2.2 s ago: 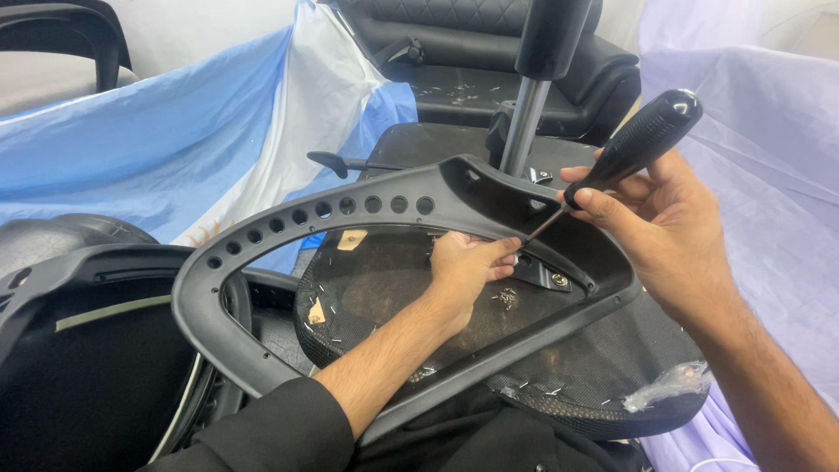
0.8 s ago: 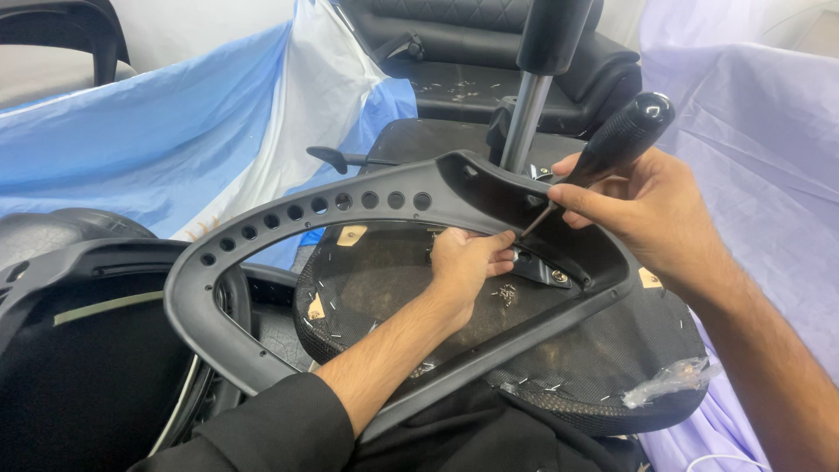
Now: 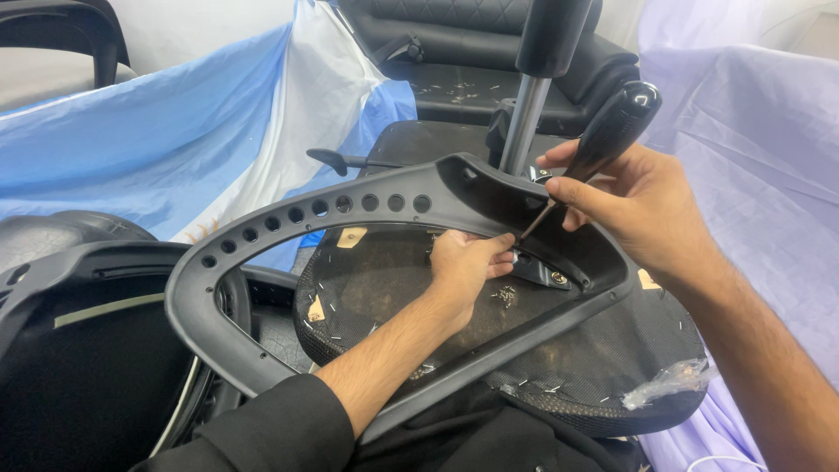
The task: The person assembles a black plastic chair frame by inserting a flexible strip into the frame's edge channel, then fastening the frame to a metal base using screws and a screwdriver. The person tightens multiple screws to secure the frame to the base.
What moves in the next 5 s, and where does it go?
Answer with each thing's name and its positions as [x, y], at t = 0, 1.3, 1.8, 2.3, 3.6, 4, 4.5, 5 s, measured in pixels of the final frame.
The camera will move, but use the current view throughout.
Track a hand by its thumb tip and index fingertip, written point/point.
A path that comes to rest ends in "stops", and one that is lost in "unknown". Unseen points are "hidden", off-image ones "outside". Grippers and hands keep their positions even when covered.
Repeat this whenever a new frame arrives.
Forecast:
right hand: [557, 187]/[553, 168] [566, 194]/[557, 171] [566, 195]/[559, 177] [569, 204]/[562, 185] [569, 188]/[564, 170] [565, 196]/[559, 179] [573, 187]/[567, 168] [563, 198]/[570, 188]

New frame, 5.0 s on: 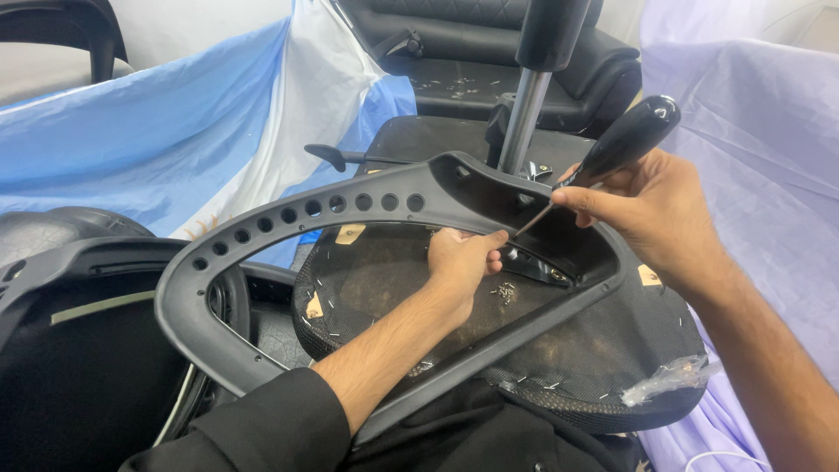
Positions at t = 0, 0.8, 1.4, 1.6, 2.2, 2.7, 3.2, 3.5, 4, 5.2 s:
black-handled screwdriver: [596, 165] [588, 160] [591, 165] [585, 164] [610, 168] [597, 160] [586, 158] [629, 139] [606, 204] hidden
right hand: [566, 194]/[573, 184] [568, 194]/[565, 174] [579, 196]/[564, 169] [571, 197]/[557, 176] [569, 191]/[579, 187] [581, 190]/[567, 168] [559, 187]/[562, 167] [594, 165]/[597, 144] [598, 209]/[603, 236] [503, 297]/[511, 284]

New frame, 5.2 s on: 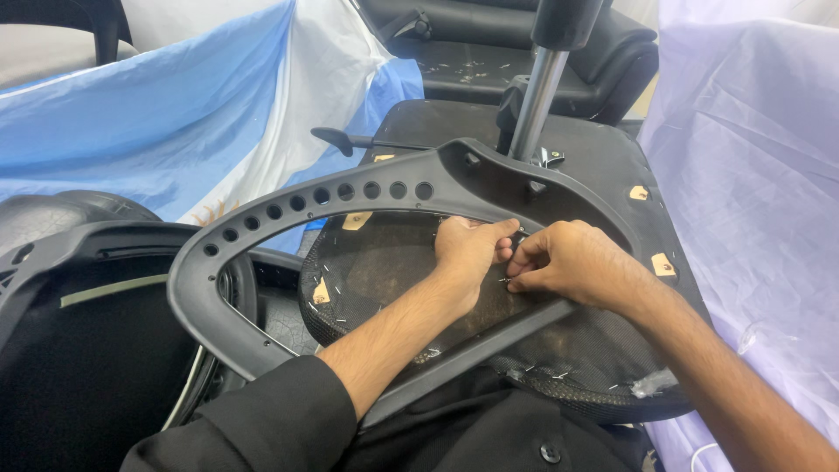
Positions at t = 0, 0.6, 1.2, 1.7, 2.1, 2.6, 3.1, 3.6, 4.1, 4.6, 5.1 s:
black plastic chair frame with holes: [397, 203] [396, 201] [395, 202] [393, 202] [394, 200] [393, 200] [395, 201] [396, 200] [376, 193] [370, 199] [359, 197]
small metal screw: hidden hidden hidden hidden hidden hidden hidden [507, 265] [606, 185] [596, 173] [588, 206]
left hand: [514, 223]/[507, 230] [513, 223]/[507, 230] [510, 223]/[506, 230] [509, 221]/[503, 237] [508, 220]/[501, 233] [508, 221]/[503, 231] [509, 224]/[504, 236] [514, 220]/[509, 224] [513, 208]/[501, 208] [566, 215]/[567, 234] [554, 215]/[557, 228]
right hand: [510, 288]/[518, 275] [513, 283]/[522, 280] [512, 279]/[519, 277] [502, 277]/[508, 272] [494, 283]/[506, 274] [499, 279]/[502, 274] [495, 282]/[511, 276] [513, 264]/[524, 265] [636, 191]/[626, 192] [632, 178]/[617, 180] [600, 206]/[594, 203]

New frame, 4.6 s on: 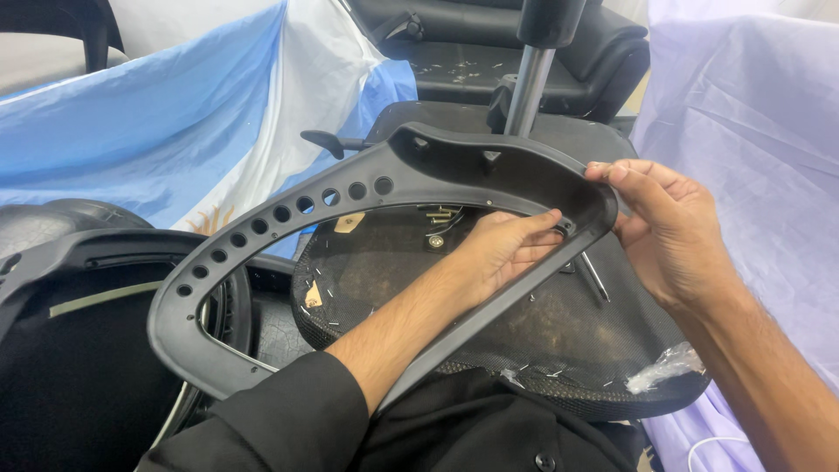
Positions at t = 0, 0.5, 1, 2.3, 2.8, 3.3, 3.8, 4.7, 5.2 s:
small metal screw: [585, 170] [578, 204] [552, 229] [548, 228] [545, 229] hidden hidden hidden [557, 232]
left hand: [557, 213]/[560, 232] [546, 214]/[549, 227] [538, 219]/[538, 233] [539, 222]/[537, 236] [537, 221]/[536, 234] [520, 211]/[537, 227] [517, 209]/[536, 224] [518, 208]/[535, 230] [519, 206]/[531, 229]
right hand: [620, 174]/[606, 177] [590, 204]/[584, 200] [565, 223]/[567, 221] [561, 224]/[563, 228] [554, 227]/[557, 227] [523, 248]/[529, 236] [521, 247]/[519, 244] [513, 252]/[522, 245] [568, 228]/[577, 223]

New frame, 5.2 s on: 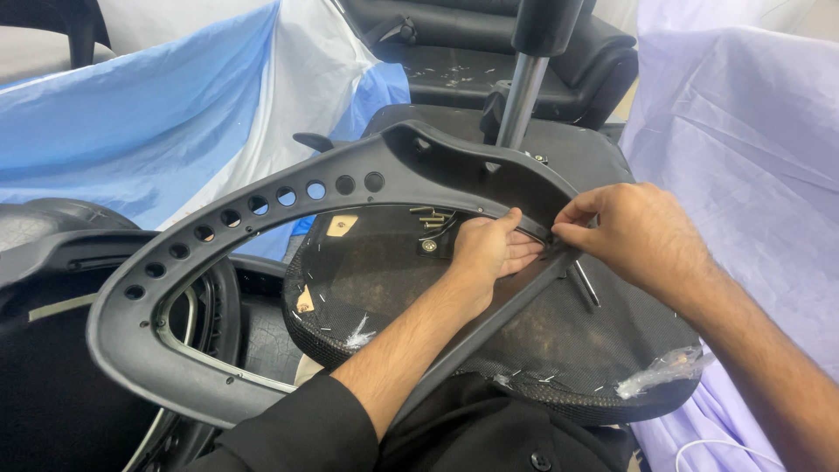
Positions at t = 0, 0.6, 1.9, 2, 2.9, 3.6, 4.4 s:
black-handled screwdriver: [578, 266] [578, 266] [578, 266] [578, 266] [580, 265] [613, 198] [655, 139]
left hand: [515, 209]/[526, 233] [513, 211]/[528, 237] [513, 213]/[530, 242] [516, 214]/[530, 242] [530, 229]/[532, 236] [522, 220]/[525, 233] [515, 220]/[518, 230]
right hand: [563, 232]/[572, 228] [558, 235]/[564, 236] [555, 246]/[567, 257] [555, 246]/[568, 255] [570, 222]/[573, 221] [618, 175]/[596, 186] [639, 157]/[632, 131]

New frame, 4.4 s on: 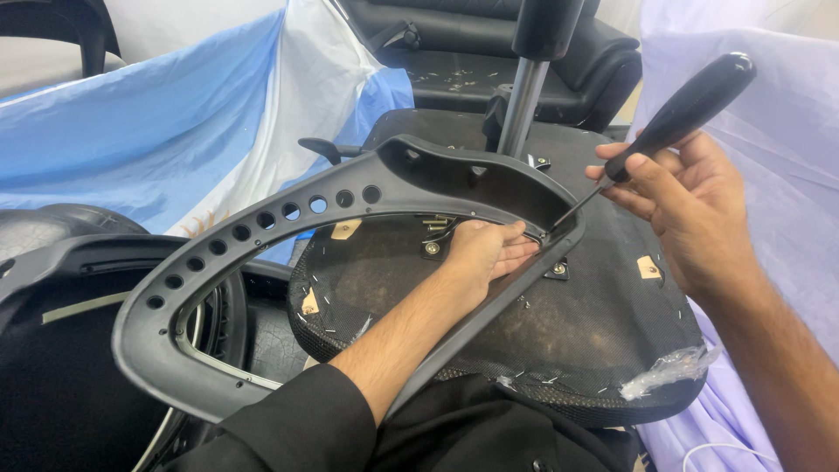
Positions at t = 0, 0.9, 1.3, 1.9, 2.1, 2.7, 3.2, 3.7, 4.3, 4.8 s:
black-handled screwdriver: [649, 142] [643, 156] [634, 154] [648, 152] [646, 152] [645, 152] [635, 150] [644, 154] [636, 153] [632, 148]
right hand: [639, 158]/[633, 133] [610, 174]/[612, 155] [616, 182]/[598, 164] [608, 173]/[612, 160] [622, 172]/[610, 153] [608, 176]/[618, 163] [618, 176]/[610, 160] [620, 176]/[615, 156] [604, 180]/[614, 161] [619, 178]/[611, 157]

